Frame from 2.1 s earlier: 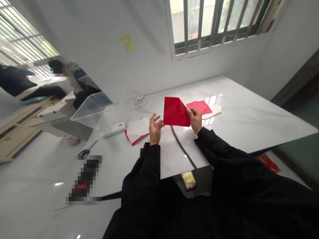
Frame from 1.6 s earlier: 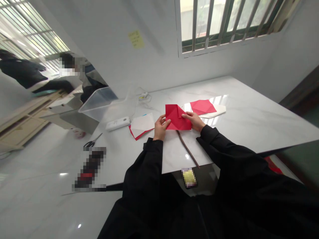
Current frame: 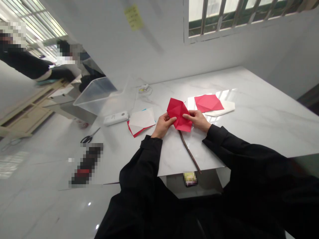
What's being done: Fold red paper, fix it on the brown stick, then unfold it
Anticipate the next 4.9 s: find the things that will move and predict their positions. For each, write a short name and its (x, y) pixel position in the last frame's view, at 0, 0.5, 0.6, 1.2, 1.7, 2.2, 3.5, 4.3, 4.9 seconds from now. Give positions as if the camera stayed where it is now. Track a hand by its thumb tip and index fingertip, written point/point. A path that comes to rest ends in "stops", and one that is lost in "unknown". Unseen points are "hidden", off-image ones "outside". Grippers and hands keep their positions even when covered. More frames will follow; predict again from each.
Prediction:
right hand: (183, 115)/(182, 117) (183, 115)/(183, 117) (183, 115)/(183, 117) (183, 116)/(182, 117) (183, 116)/(184, 117) (184, 115)/(184, 117) (183, 115)/(182, 116) (184, 107)/(183, 111) (182, 109)/(185, 115)

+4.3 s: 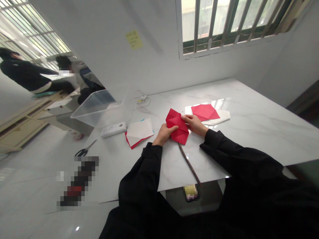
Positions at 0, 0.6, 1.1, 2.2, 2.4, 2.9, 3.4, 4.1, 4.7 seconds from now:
red square paper: (177, 126) (175, 124) (171, 123) (175, 125) (176, 124) (177, 124) (178, 125) (178, 125) (180, 121)
left hand: (180, 127)/(178, 125) (177, 124)/(175, 123) (172, 121)/(171, 122) (176, 124)/(176, 124) (177, 124)/(176, 124) (179, 126)/(177, 122) (180, 127)/(177, 122) (169, 118)/(169, 122) (177, 125)/(174, 127)
right hand: (182, 117)/(181, 121) (180, 120)/(183, 125) (178, 122)/(182, 127) (176, 126)/(177, 128) (176, 127)/(177, 128) (178, 123)/(179, 127) (177, 125)/(179, 128) (178, 124)/(181, 127) (180, 120)/(180, 123)

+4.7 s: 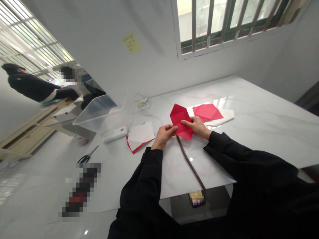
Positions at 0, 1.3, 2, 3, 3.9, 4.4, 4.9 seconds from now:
red square paper: (181, 122) (184, 116) (182, 118) (180, 122) (178, 121) (177, 119) (172, 118)
left hand: (179, 127)/(176, 130) (183, 129)/(179, 128) (183, 128)/(179, 128) (179, 126)/(178, 124) (177, 124)/(177, 123) (176, 124)/(175, 122) (173, 122)/(172, 121)
right hand: (181, 122)/(182, 124) (184, 117)/(187, 121) (181, 121)/(182, 123) (179, 125)/(180, 127) (179, 126)/(180, 127) (179, 126)/(182, 129) (179, 128)/(183, 132)

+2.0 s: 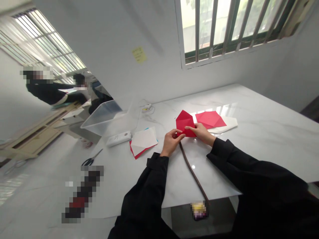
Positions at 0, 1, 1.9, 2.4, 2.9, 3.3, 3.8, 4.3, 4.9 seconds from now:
red square paper: (185, 125) (183, 129) (181, 127) (180, 125) (176, 124) (177, 124) (180, 125) (183, 127) (183, 128)
left hand: (187, 135)/(183, 135) (183, 133)/(181, 130) (181, 131)/(180, 129) (180, 130)/(179, 128) (177, 128)/(175, 127) (177, 128)/(176, 127) (180, 130)/(179, 128) (181, 129)/(181, 128) (182, 130)/(182, 129)
right hand: (185, 128)/(185, 130) (183, 131)/(183, 133) (182, 132)/(183, 134) (182, 133)/(185, 136) (182, 134)/(186, 138) (182, 134)/(184, 137) (182, 134)/(185, 137) (183, 132)/(183, 133) (184, 132)/(185, 134)

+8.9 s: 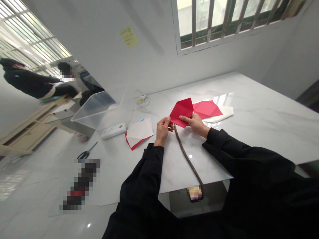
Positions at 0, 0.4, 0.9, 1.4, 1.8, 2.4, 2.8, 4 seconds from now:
red square paper: (182, 113) (179, 119) (180, 125) (180, 125) (179, 123) (176, 122) (176, 125) (179, 124)
left hand: (171, 116)/(171, 124) (173, 118)/(172, 118) (174, 121)/(172, 119) (173, 121)/(169, 120) (178, 125)/(176, 118) stops
right hand: (180, 117)/(181, 117) (178, 123)/(180, 125) (179, 129)/(179, 128) (179, 129)/(179, 128) (179, 127)/(180, 128) (181, 116)/(181, 117) (182, 116)/(183, 117) (178, 125)/(179, 120)

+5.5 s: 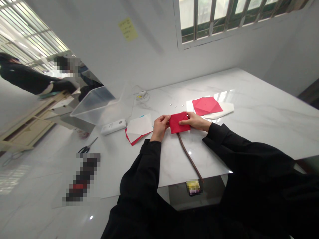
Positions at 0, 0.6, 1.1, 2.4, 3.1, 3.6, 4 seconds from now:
left hand: (172, 115)/(170, 119) (172, 114)/(170, 118) (173, 114)/(172, 119) (182, 123)/(181, 124) (178, 120)/(177, 120) (176, 119)/(175, 118) (175, 118)/(175, 117)
right hand: (179, 124)/(179, 119) (179, 125)/(179, 120) (178, 126)/(179, 120) (179, 114)/(181, 120) (180, 112)/(185, 118) (181, 111)/(185, 117) (181, 111)/(185, 115)

